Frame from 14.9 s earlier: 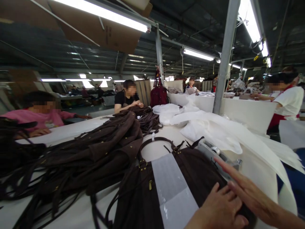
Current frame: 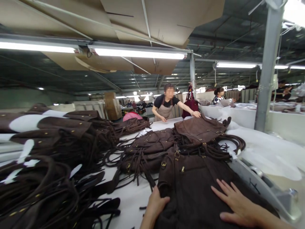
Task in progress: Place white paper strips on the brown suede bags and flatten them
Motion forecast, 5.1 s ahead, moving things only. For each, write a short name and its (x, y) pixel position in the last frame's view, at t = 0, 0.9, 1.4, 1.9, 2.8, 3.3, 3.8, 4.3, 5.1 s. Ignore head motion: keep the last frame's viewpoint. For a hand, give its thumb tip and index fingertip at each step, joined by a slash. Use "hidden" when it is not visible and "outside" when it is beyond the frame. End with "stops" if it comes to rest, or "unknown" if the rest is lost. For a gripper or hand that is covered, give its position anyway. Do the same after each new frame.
brown suede bag: (203, 194) (205, 191) (195, 177) (194, 177) (195, 167) (195, 167) (195, 167) (195, 169) (200, 175)
white paper strip: (186, 146) (186, 146) (186, 146) (186, 146) (189, 147) (191, 147) (193, 152) (185, 142) (184, 141)
left hand: (163, 200)/(162, 187) (194, 176)/(191, 177) (186, 163)/(186, 162) (188, 159)/(185, 160) (187, 158)/(189, 155) (185, 150)/(189, 149) (183, 151)/(188, 156) (174, 145)/(175, 147) (190, 160)/(196, 159)
right hand: (223, 221)/(213, 190) outside/(217, 205) (191, 157)/(190, 159) (192, 145)/(188, 145) (191, 146)/(188, 144) (192, 147)/(188, 145) (191, 149)/(188, 148) (196, 150)/(198, 153) (198, 149)/(195, 146)

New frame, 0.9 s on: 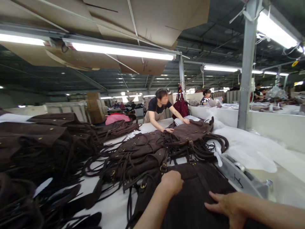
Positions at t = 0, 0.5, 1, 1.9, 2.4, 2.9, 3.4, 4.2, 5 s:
brown suede bag: (193, 194) (184, 180) (183, 180) (184, 170) (184, 170) (184, 170) (185, 172) (189, 177) (189, 179)
white paper strip: (174, 149) (174, 149) (174, 149) (178, 150) (179, 149) (182, 155) (174, 145) (174, 143) (171, 144)
left hand: (182, 179)/(180, 181) (176, 166)/(175, 165) (178, 162)/(174, 163) (177, 161)/(178, 157) (174, 153)/(178, 151) (172, 154)/(177, 159) (162, 148)/(164, 151) (179, 163)/(185, 161) (183, 155)/(184, 162)
right hand: outside/(206, 206) (181, 159)/(179, 162) (181, 147)/(178, 147) (181, 147)/(177, 146) (181, 149)/(177, 147) (181, 151)/(178, 151) (186, 152)/(187, 154) (187, 150)/(184, 148) (187, 153)/(181, 145)

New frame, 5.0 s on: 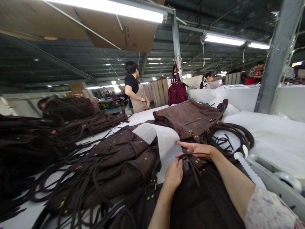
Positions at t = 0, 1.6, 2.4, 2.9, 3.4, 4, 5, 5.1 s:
brown suede bag: (195, 200) (193, 204) outside outside outside outside outside outside
white paper strip: (164, 144) (170, 148) (186, 221) hidden hidden hidden hidden hidden
left hand: (183, 159)/(185, 171) (167, 153)/(161, 145) unknown
right hand: (190, 160)/(178, 143) (196, 153)/(192, 147) unknown

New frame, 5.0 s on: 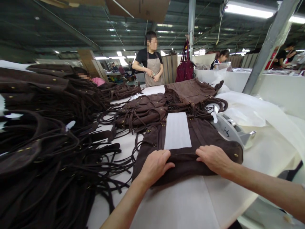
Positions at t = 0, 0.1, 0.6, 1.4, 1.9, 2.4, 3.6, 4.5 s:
brown suede bag: (185, 151) (185, 150) (183, 149) (184, 150) (185, 150) (184, 150) (177, 152) (177, 152)
left hand: (173, 164)/(167, 160) (173, 162)/(167, 159) (183, 168)/(177, 151) (177, 169)/(178, 167) (172, 182)/(179, 169) (175, 178)/(182, 168) (190, 163)/(205, 154) (191, 165)/(207, 158)
right hand: (197, 156)/(201, 155) (195, 154)/(199, 154) (192, 151)/(195, 151) (201, 164)/(192, 162) (204, 170)/(193, 167) (206, 171)/(198, 170) (231, 152)/(222, 138) (240, 159)/(228, 155)

